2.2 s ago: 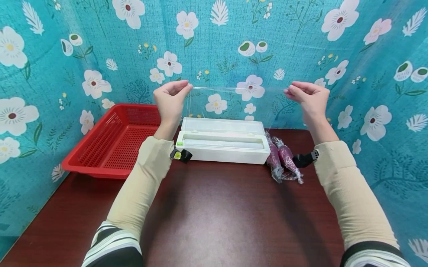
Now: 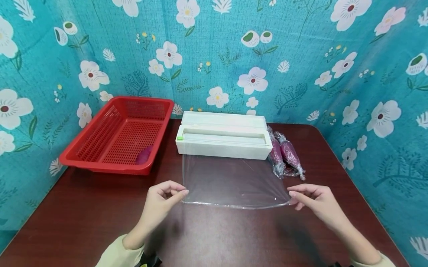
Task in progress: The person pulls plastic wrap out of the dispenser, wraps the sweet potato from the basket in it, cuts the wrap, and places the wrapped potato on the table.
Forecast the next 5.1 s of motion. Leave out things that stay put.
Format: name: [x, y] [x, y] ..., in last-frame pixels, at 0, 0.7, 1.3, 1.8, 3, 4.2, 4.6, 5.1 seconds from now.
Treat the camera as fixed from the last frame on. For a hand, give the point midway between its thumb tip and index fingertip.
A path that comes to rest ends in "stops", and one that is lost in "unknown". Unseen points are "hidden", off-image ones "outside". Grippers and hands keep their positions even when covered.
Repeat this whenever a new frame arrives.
clear plastic wrap sheet: [231, 178] [229, 184] [227, 188] [226, 189] [225, 191] stops
left hand: [190, 193] [195, 206] [196, 213] [195, 217] [178, 186] [152, 150] [146, 149] [148, 152]
right hand: [294, 194] [275, 206] [269, 213] stops

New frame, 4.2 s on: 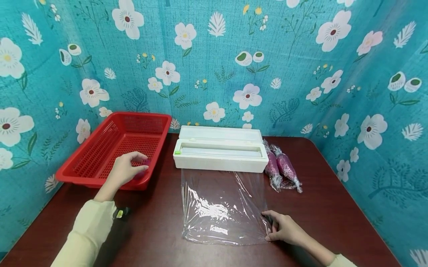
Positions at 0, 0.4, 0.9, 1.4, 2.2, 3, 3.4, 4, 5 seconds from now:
purple sweet potato: [142, 169] [142, 169] [142, 169] [142, 168] [141, 166] [137, 144] [149, 137] [187, 153] [222, 207]
left hand: [149, 162] [144, 162] [145, 164] [145, 166] [144, 164] [135, 140] [147, 133] [187, 150] [226, 205]

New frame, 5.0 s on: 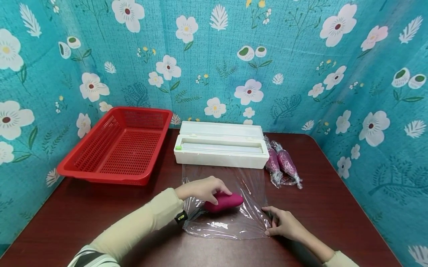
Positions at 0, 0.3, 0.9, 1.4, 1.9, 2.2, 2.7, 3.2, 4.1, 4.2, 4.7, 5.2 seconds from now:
clear plastic wrap sheet: [226, 199] [226, 199] [226, 198] [226, 197] [226, 195] [225, 193] [226, 191] [226, 189] [224, 187] stops
left hand: [227, 201] [228, 202] [220, 192] [190, 235] [191, 228] [190, 224] [193, 222] [193, 216] [196, 200] [196, 199] [201, 202] [200, 211]
right hand: [267, 222] [267, 222] [268, 220] [268, 230] [269, 232] [270, 228] [270, 223] [271, 220] [266, 210] [265, 207] [259, 207] [255, 210]

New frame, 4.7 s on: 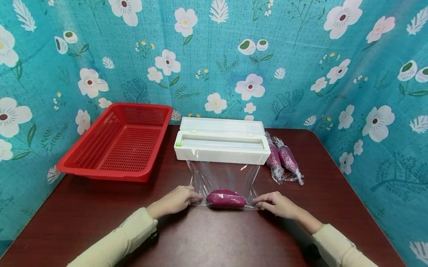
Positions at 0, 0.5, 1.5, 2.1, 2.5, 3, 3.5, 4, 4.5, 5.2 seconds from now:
clear plastic wrap sheet: [224, 183] [225, 183] [226, 175] [226, 170] [225, 168] [226, 166] [226, 166] [227, 163] [227, 162] [226, 159]
purple sweet potato: [226, 199] [226, 197] [227, 185] [227, 179] [226, 177] [227, 175] [227, 172] [227, 167] [227, 165] [227, 162]
left hand: [202, 199] [201, 208] [203, 185] [207, 181] [210, 175] [212, 175] [217, 176] [217, 169] [215, 168] [214, 163]
right hand: [259, 205] [255, 207] [259, 189] [254, 184] [248, 178] [246, 180] [246, 178] [246, 165] [242, 168] [241, 166]

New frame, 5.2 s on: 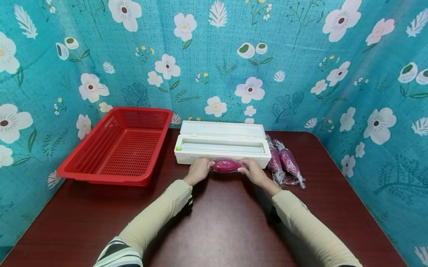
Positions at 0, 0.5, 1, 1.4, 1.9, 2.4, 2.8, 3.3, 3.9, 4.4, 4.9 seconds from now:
clear plastic wrap sheet: [225, 163] [225, 165] [223, 167] [223, 168] [220, 170] [218, 170] stops
purple sweet potato: [226, 165] [225, 168] [223, 170] [224, 171] [215, 173] stops
left hand: [214, 166] [215, 171] [217, 170] [204, 160] [187, 155] [186, 153] [189, 154] [187, 151] [185, 147] stops
right hand: [242, 170] [241, 170] [241, 173] [241, 173] [245, 167] [245, 166] [236, 162] [212, 160] [193, 145] [183, 146] [183, 148]

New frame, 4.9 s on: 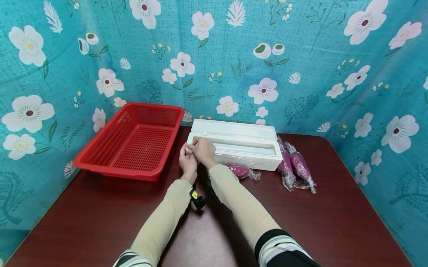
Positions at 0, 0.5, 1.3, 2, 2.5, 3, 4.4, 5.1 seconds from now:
green slide cutter: [189, 147] [192, 148] [200, 148] [206, 148] [221, 151] [230, 151] [229, 151] [238, 151]
right hand: [194, 147] [196, 147] [203, 148] [209, 148] [225, 149] [233, 150] [233, 151] [242, 151]

